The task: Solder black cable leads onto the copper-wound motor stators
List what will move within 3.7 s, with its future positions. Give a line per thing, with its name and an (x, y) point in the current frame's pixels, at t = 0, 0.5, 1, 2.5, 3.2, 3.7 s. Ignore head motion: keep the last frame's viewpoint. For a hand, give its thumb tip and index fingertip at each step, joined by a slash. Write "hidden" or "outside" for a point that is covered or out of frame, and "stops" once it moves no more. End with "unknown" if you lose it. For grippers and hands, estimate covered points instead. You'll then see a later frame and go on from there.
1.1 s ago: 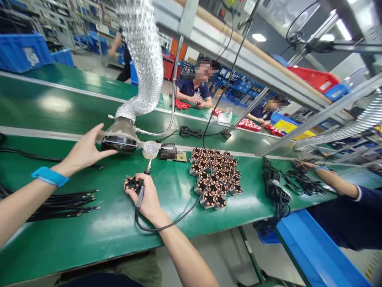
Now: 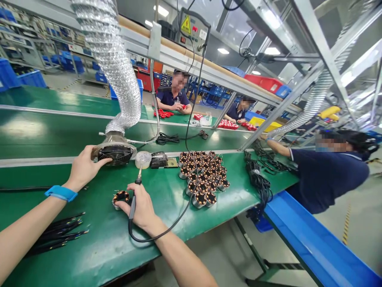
black cable with stripped leads: hidden hidden hidden (51, 149) (83, 202) (45, 150)
left hand: (111, 158)/(99, 148) (114, 157)/(115, 144) (117, 158)/(121, 148) (52, 148)/(36, 151) (77, 202)/(82, 202) (42, 154)/(48, 150)
right hand: (116, 206)/(127, 189) (123, 200)/(131, 188) (119, 198)/(127, 187) (124, 196)/(129, 187) (117, 202)/(123, 189) (116, 197)/(121, 187)

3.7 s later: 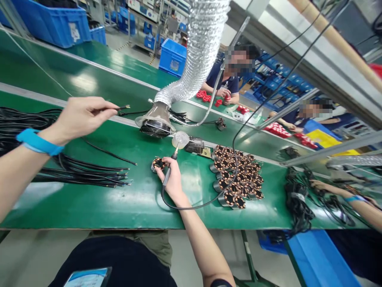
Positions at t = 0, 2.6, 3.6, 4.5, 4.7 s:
soldering iron: (169, 171) (153, 162) (156, 163) (173, 172) (172, 173)
copper-wound motor stator: (159, 166) (150, 157) (150, 161) (154, 161) (154, 161)
black cable with stripped leads: (118, 108) (135, 154) (136, 153) stops
left hand: (117, 112)/(119, 109) (144, 159)/(144, 159) (148, 157)/(146, 158) (148, 152)/(145, 155) (149, 152)/(145, 155)
right hand: (158, 168)/(163, 161) (145, 156)/(146, 150) (151, 156)/(149, 152) (165, 162)/(158, 160) (164, 162)/(156, 161)

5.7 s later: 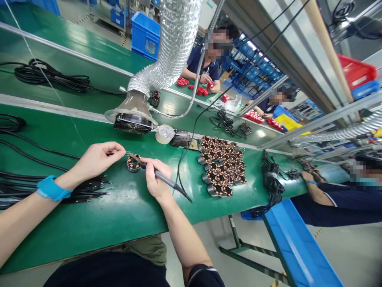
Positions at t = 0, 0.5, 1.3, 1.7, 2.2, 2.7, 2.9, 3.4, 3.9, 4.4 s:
soldering iron: (159, 174) (158, 175) (162, 175) (158, 173) (144, 162) (138, 164) (138, 164) (138, 164) (158, 170) (163, 174)
right hand: (150, 163)/(140, 162) (147, 164)/(138, 163) (154, 163)/(144, 162) (152, 162)/(145, 155) (135, 156)/(131, 146) (133, 158)/(126, 143) (133, 157)/(127, 144) (131, 158)/(126, 147) (148, 158)/(142, 155) (150, 163)/(139, 164)

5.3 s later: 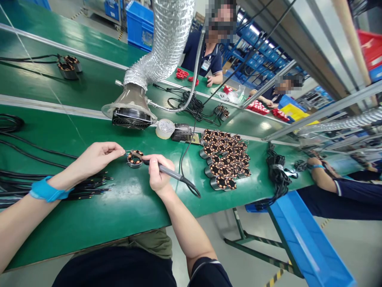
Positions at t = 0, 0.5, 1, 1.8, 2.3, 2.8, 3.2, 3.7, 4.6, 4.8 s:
soldering iron: (165, 170) (164, 169) (167, 168) (136, 160) (133, 162) (137, 164) (143, 168) (143, 163) (161, 185) (162, 184)
left hand: (126, 152)/(124, 157) (128, 152)/(124, 156) (128, 152)/(125, 156) (126, 152)/(125, 156) (126, 157)/(128, 155) (128, 158)/(125, 160) (126, 156)/(123, 160) (126, 155)/(123, 161) (129, 157)/(121, 164) (128, 157)/(121, 164)
right hand: (153, 158)/(143, 159) (150, 158)/(139, 160) (156, 156)/(145, 158) (129, 155)/(122, 143) (130, 159)/(121, 144) (131, 159)/(123, 147) (131, 164)/(129, 148) (135, 156)/(133, 144) (146, 169)/(134, 171) (148, 169)/(136, 172)

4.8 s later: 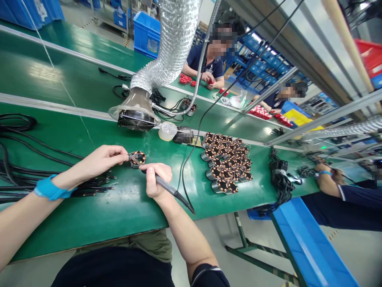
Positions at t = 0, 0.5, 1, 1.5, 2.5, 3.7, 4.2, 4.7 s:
soldering iron: (164, 183) (165, 179) (166, 179) (177, 165) (147, 161) (141, 164) (185, 183) (219, 182)
copper-wound motor stator: (137, 159) (137, 159) (137, 159) (137, 159) (138, 159) (133, 158) (116, 138) (100, 120)
black cable with stripped leads: (116, 155) (116, 155) (116, 155) (117, 155) (115, 156) (115, 160) (96, 138) (80, 117)
right hand: (150, 168)/(139, 171) (154, 166)/(142, 168) (156, 165)/(143, 167) (175, 154)/(166, 149) (134, 164)/(139, 146) (135, 160)/(131, 150) (177, 174)/(173, 159) (219, 182)/(214, 174)

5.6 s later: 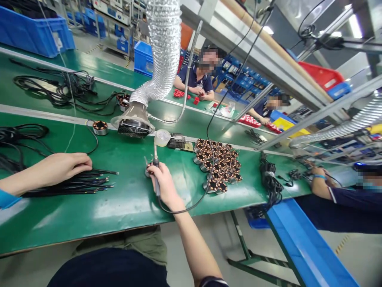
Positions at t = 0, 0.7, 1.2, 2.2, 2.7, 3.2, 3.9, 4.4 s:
soldering iron: (156, 171) (148, 166) (147, 166) (147, 167) (147, 168) (146, 163) (142, 166) (138, 163)
copper-wound motor stator: (150, 170) (140, 167) (139, 166) (139, 165) (138, 165) (136, 161) (133, 161) (133, 159)
black cable with stripped leads: (93, 170) (121, 156) (121, 159) (121, 164) (101, 153) (116, 157) (114, 154) (113, 153)
left hand: (92, 169)/(87, 170) (138, 158)/(134, 162) (133, 162)/(130, 165) (134, 158)/(127, 168) (117, 155)/(114, 158) (131, 159)/(129, 161) (127, 154)/(128, 157) (126, 152)/(126, 156)
right hand: (155, 175)/(148, 169) (134, 172)/(139, 159) (134, 172)/(138, 159) (135, 169)/(138, 159) (135, 169)/(140, 159) (132, 165)/(136, 153) (132, 157)/(136, 153) (129, 158)/(131, 153)

